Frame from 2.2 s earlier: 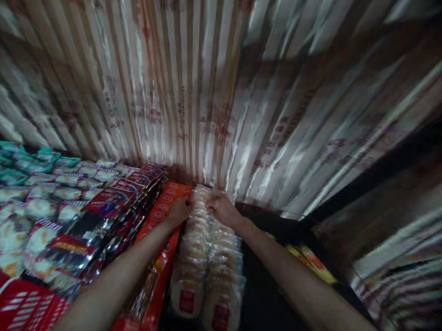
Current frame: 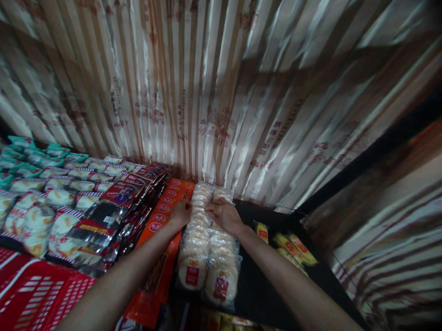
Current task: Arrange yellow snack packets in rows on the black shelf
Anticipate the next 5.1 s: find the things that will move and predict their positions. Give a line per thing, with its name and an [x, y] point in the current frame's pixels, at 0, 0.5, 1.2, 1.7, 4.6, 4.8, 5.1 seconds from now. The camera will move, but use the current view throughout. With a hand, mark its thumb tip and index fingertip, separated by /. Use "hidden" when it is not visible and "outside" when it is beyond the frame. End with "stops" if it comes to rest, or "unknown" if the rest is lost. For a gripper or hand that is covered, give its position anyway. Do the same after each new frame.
right hand: [209, 212]/[207, 213] [207, 209]/[206, 212] [205, 215]/[206, 216] [206, 214]/[207, 217] [206, 229]/[205, 230] [206, 227]/[205, 227] [205, 234]/[206, 234]

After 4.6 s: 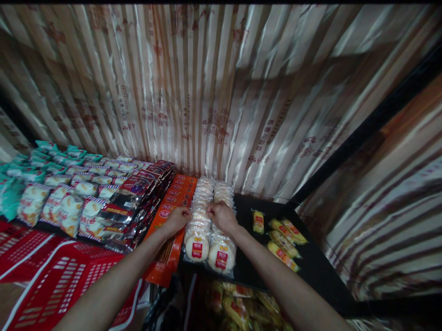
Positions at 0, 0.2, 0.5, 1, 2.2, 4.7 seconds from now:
right hand: [209, 213]/[208, 215] [209, 212]/[208, 212] [208, 217]/[209, 217] [210, 216]/[210, 219] [209, 220]/[208, 223] [243, 236]/[239, 233]

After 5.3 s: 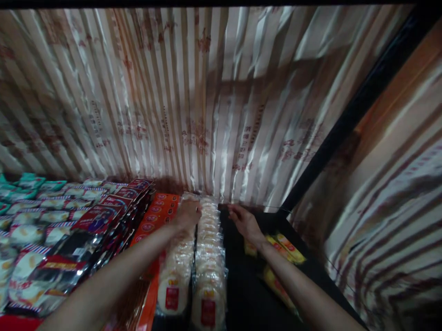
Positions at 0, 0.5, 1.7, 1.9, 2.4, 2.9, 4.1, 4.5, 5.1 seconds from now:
row of clear rice cracker packets: [209, 257] [210, 242] [210, 246] [210, 245] [210, 244] [210, 245] [210, 248] stops
left hand: [197, 211]/[202, 211] [198, 195]/[201, 197] [200, 196]/[201, 198] [199, 197]/[201, 199] [203, 200]/[203, 203] [201, 199]/[202, 202] [203, 204]/[203, 207] [202, 204]/[204, 205] [200, 210]/[200, 213]

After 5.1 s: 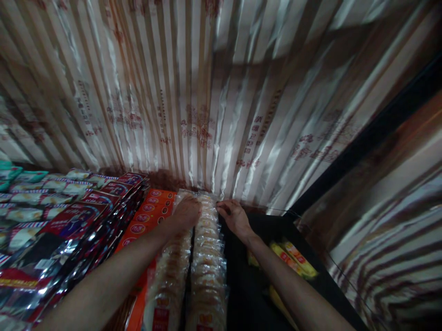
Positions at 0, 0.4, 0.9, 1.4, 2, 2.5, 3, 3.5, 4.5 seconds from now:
left hand: [198, 212]/[198, 214] [196, 210]/[196, 212] [200, 221]/[201, 222] [197, 220]/[198, 220] [199, 226]/[198, 230] [194, 223]/[195, 224] [196, 237]/[196, 238] [195, 236]/[196, 236] [193, 244]/[195, 245]
right hand: [219, 208]/[217, 207] [214, 216]/[215, 218] [214, 215]/[214, 218] [216, 224]/[216, 224] [217, 223]/[220, 228] [214, 228]/[214, 230] [216, 228]/[218, 229] [217, 236]/[219, 239] [217, 244]/[214, 245]

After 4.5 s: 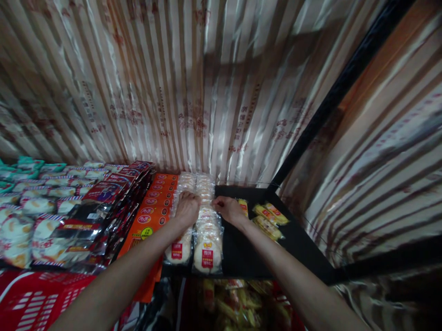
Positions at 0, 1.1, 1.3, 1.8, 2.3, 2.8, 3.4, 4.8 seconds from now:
left hand: [197, 205]/[199, 207] [195, 220]/[199, 223] [194, 219]/[198, 221] [215, 266]/[220, 248] [213, 268]/[219, 249] [209, 264]/[217, 246] [209, 261]/[216, 246] [212, 263]/[219, 251]
right hand: [215, 206]/[213, 207] [215, 215]/[215, 215] [215, 212]/[215, 213] [214, 210]/[214, 211] [215, 218]/[214, 216] [215, 216]/[213, 219] [216, 214]/[214, 216] [216, 223]/[218, 228]

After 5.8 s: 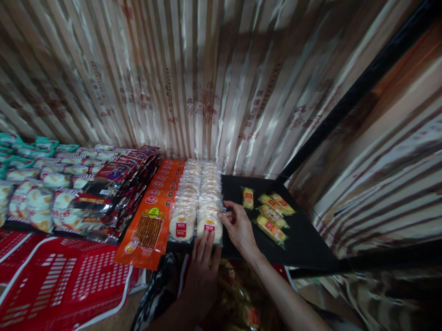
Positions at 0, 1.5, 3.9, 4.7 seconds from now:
left hand: [213, 264]/[221, 249] [195, 236]/[188, 217] [194, 223]/[184, 208] [197, 222]/[190, 206]
right hand: [222, 213]/[224, 206] [206, 221]/[226, 200] [227, 215]/[230, 202] [216, 204]/[221, 195]

